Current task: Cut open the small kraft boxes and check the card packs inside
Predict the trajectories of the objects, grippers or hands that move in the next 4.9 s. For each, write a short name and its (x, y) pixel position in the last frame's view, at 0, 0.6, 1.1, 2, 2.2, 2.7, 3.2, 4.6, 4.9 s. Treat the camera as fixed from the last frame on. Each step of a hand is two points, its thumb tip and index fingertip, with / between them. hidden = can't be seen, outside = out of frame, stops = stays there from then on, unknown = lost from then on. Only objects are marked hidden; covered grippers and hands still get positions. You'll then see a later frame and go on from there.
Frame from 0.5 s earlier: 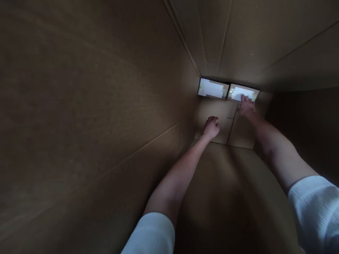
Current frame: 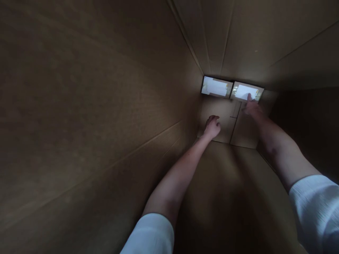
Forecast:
small kraft box with white label and yellowish tape: (247, 92) (244, 97) (251, 104) (279, 134) outside outside outside outside hidden
left hand: (217, 124)/(220, 118) (217, 123)/(220, 118) (216, 124)/(220, 118) (239, 138)/(238, 109) (312, 152)/(336, 112) outside outside (243, 167)/(242, 150) (216, 147)/(215, 135)

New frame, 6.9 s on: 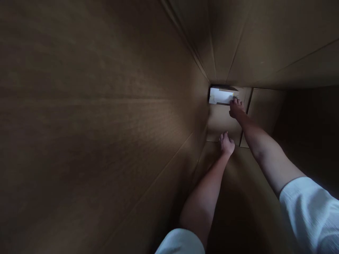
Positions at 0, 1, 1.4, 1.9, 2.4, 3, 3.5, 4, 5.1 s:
small kraft box with white label and yellowish tape: (312, 214) (312, 214) (312, 214) (312, 214) (312, 214) (312, 214) (312, 214) outside outside
small kraft box with long wraparound white label: (223, 96) (223, 97) (224, 101) (235, 108) (296, 135) outside outside hidden outside
left hand: (230, 139)/(228, 130) (229, 137)/(231, 130) (228, 135)/(229, 128) (229, 125)/(224, 113) (263, 138)/(262, 124) outside outside unknown
right hand: (225, 111)/(230, 99) (227, 112)/(230, 98) (230, 115)/(231, 104) (247, 121)/(244, 109) (304, 160)/(310, 142) outside outside outside outside

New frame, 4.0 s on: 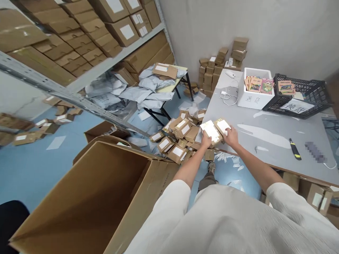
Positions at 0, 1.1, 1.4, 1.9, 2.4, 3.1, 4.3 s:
small kraft box with white label and yellowish tape: (223, 129) (232, 124) (232, 124) (230, 123) (228, 123) (224, 123) (264, 134)
small kraft box with long wraparound white label: hidden (217, 119) (209, 121) stops
right hand: (224, 136)/(225, 131) (231, 127)/(236, 126) (231, 126)/(233, 126) (226, 124)/(231, 119) (233, 126)/(235, 124) (228, 130)/(232, 125) (269, 145)/(267, 138)

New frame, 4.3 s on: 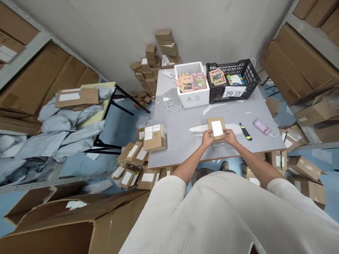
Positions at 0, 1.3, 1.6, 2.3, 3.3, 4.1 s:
small kraft box with white label and yellowish tape: (217, 129) (220, 132) (219, 133) (220, 133) (221, 129) (221, 135)
left hand: (212, 139)/(213, 131) (211, 133)/(209, 130) (212, 134)/(206, 126) (211, 132)/(208, 131) (211, 129)/(208, 127) (214, 139)/(207, 129)
right hand: (225, 138)/(222, 131) (229, 132)/(230, 125) (227, 131)/(228, 125) (230, 129)/(231, 130) (232, 125)/(232, 125) (229, 135)/(231, 130)

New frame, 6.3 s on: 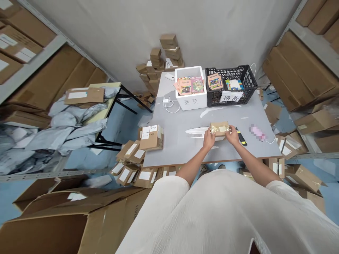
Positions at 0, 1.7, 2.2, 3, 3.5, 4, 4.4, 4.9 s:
small kraft box with white label and yellowish tape: (219, 131) (214, 133) (213, 134) (215, 133) (212, 134) stops
black and yellow utility knife: (242, 138) (239, 134) (239, 134) (228, 123) (212, 130) stops
left hand: (214, 133)/(211, 126) (209, 143)/(211, 135) (208, 147)/(210, 138) stops
right hand: (225, 132)/(228, 125) (236, 139)/(235, 137) (238, 140)/(240, 137) (229, 127)/(228, 126) (214, 132)/(215, 132) stops

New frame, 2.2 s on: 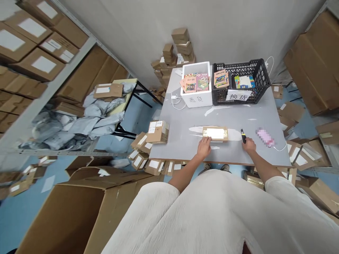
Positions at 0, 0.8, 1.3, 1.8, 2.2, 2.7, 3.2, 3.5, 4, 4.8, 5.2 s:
black and yellow utility knife: (244, 137) (231, 125) (213, 130) (212, 131) (212, 131) (213, 130) (226, 131) (233, 131) (237, 131) (235, 134) (236, 134)
left hand: (208, 147)/(212, 138) (210, 146)/(213, 137) (209, 148)/(213, 137) (209, 148)/(214, 137) (209, 147)/(213, 137) (209, 147)/(213, 136) (212, 139)/(212, 132) (211, 138)/(212, 132) (212, 138)/(213, 134) (223, 141)/(224, 136) (223, 141)/(224, 135)
right hand: (243, 143)/(245, 140) (232, 129)/(231, 128) (216, 133)/(216, 132) (216, 133)/(217, 133) (217, 133)/(218, 132) (217, 133)/(217, 132) (229, 133)/(228, 132) (237, 132)/(234, 133) (240, 132)/(240, 133) (240, 136)/(237, 136) (238, 138)/(238, 139)

